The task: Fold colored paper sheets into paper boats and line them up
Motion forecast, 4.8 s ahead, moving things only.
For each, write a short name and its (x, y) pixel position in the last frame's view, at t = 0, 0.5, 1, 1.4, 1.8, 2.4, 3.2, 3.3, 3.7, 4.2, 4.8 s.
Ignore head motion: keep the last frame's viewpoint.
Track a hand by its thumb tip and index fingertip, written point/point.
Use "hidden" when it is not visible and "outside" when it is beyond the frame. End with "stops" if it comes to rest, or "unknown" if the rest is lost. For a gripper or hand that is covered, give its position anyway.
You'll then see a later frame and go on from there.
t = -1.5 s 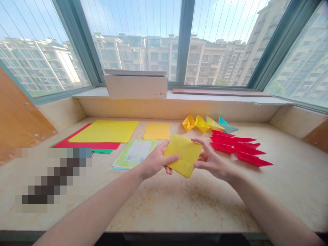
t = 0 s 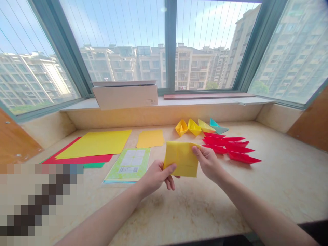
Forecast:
folded yellow paper: (181, 159) (180, 161) (177, 166) (180, 176) (179, 177) (176, 176) (174, 167) (176, 167) (173, 161) (178, 161) (171, 153)
left hand: (177, 166)/(179, 174) (180, 165)/(180, 166) (171, 170)/(169, 174) (172, 164)/(168, 172) (172, 161)/(171, 172) (176, 169)/(172, 180) (174, 171)/(173, 175) (175, 171)/(172, 175) (169, 163)/(163, 168) (166, 154)/(167, 161) (167, 153)/(168, 147)
right hand: (192, 148)/(187, 158) (185, 152)/(181, 154) (184, 165)/(181, 158) (187, 156)/(186, 167) (186, 155)/(181, 164) (182, 162)/(179, 166) (184, 163)/(181, 166) (185, 161)/(183, 166) (184, 161)/(181, 155) (191, 150)/(191, 155) (187, 150)/(185, 163)

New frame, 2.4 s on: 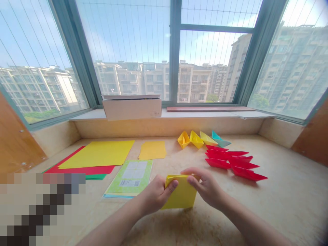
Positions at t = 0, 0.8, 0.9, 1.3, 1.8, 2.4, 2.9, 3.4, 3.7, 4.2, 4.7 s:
folded yellow paper: (180, 191) (178, 182) (180, 182) (177, 175) (182, 176) (175, 166) (177, 162) (179, 168) (180, 172) (182, 173) (181, 174)
left hand: (180, 184)/(176, 197) (178, 186)/(177, 191) (179, 186)/(176, 190) (172, 177)/(166, 182) (171, 167)/(171, 175) (171, 167)/(172, 160) (177, 177)/(169, 155) (171, 173)/(171, 160) (174, 181)/(174, 164) (173, 183)/(180, 168) (173, 184)/(181, 170)
right hand: (186, 177)/(183, 181) (188, 177)/(185, 181) (190, 175)/(187, 181) (188, 176)/(185, 169) (196, 164)/(195, 169) (191, 164)/(189, 178) (188, 170)/(188, 190) (197, 167)/(193, 159) (193, 174)/(185, 168) (193, 175)/(183, 168) (193, 178)/(181, 173)

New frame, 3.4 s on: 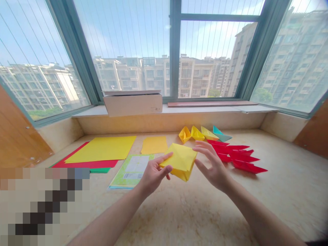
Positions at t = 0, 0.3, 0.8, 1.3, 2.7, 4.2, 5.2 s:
left hand: (172, 165)/(172, 154) (175, 173)/(174, 157) (174, 175)/(180, 161) (174, 176)/(182, 163) (169, 162)/(172, 151) (166, 160)/(161, 161) (173, 164)/(170, 157)
right hand: (197, 160)/(193, 152) (194, 167)/(186, 161) (193, 168)/(184, 161) (193, 171)/(182, 165) (193, 161)/(195, 167) (196, 163)/(193, 159) (195, 159)/(192, 151)

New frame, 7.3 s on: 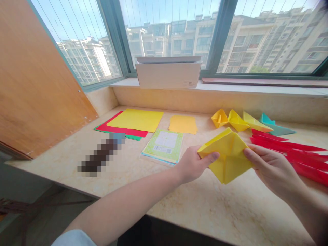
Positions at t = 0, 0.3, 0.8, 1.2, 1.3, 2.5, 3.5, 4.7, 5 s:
folded yellow paper: (226, 155) (225, 159) (225, 157) (220, 157) (222, 157) (219, 170) (226, 139) (228, 156) (228, 157)
left hand: (222, 154)/(219, 156) (222, 155)/(221, 160) (214, 146)/(218, 149) (212, 145)/(214, 152) (215, 149)/(214, 156) (223, 171)/(219, 171) (208, 137)/(223, 145) (229, 161)/(228, 166) (225, 154)/(227, 164)
right hand: (244, 152)/(232, 147) (241, 152)/(229, 148) (240, 148)/(230, 150) (235, 151)/(224, 153) (236, 150)/(227, 156) (221, 164)/(228, 169) (241, 151)/(231, 141) (236, 149)/(229, 146) (232, 148)/(233, 151)

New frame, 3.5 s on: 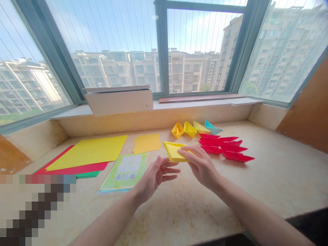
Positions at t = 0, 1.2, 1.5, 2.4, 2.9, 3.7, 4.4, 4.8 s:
folded yellow paper: (176, 152) (179, 166) (180, 167) (176, 163) (174, 162) (168, 165) (166, 160) (165, 161)
left hand: (160, 154)/(176, 157) (179, 171)/(183, 174) (175, 165)/(182, 173) (175, 165)/(179, 163) (171, 162)/(174, 169) (168, 162)/(176, 167) (167, 160)/(172, 164) (169, 162)/(175, 165)
right hand: (188, 158)/(178, 153) (181, 159)/(180, 156) (181, 158)/(184, 160) (177, 164)/(176, 158) (176, 162)/(176, 172) (180, 171)/(166, 161) (179, 162)/(171, 170) (181, 161)/(178, 171)

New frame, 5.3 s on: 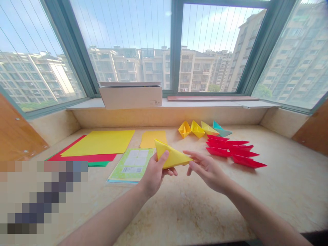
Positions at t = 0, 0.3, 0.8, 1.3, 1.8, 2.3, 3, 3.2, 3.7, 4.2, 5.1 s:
folded yellow paper: (171, 156) (170, 155) (186, 180) (188, 188) (186, 197) (179, 168) (174, 165) (174, 166) (174, 165) (175, 165) (181, 165)
left hand: (169, 151)/(173, 155) (171, 152)/(176, 156) (190, 183)/(189, 180) (192, 188)/(189, 190) (190, 198)/(186, 202) (176, 157)/(177, 162) (170, 155)/(170, 165) (171, 155)/(169, 165) (170, 152)/(171, 163) (169, 151)/(169, 162) (170, 155)/(174, 149)
right hand: (190, 164)/(183, 152) (190, 161)/(184, 152) (188, 163)/(180, 163) (186, 162)/(185, 175) (185, 171)/(182, 172) (193, 155)/(188, 152) (187, 164)/(179, 167) (186, 163)/(181, 173) (191, 162)/(183, 175) (190, 161)/(186, 179) (180, 171)/(176, 171)

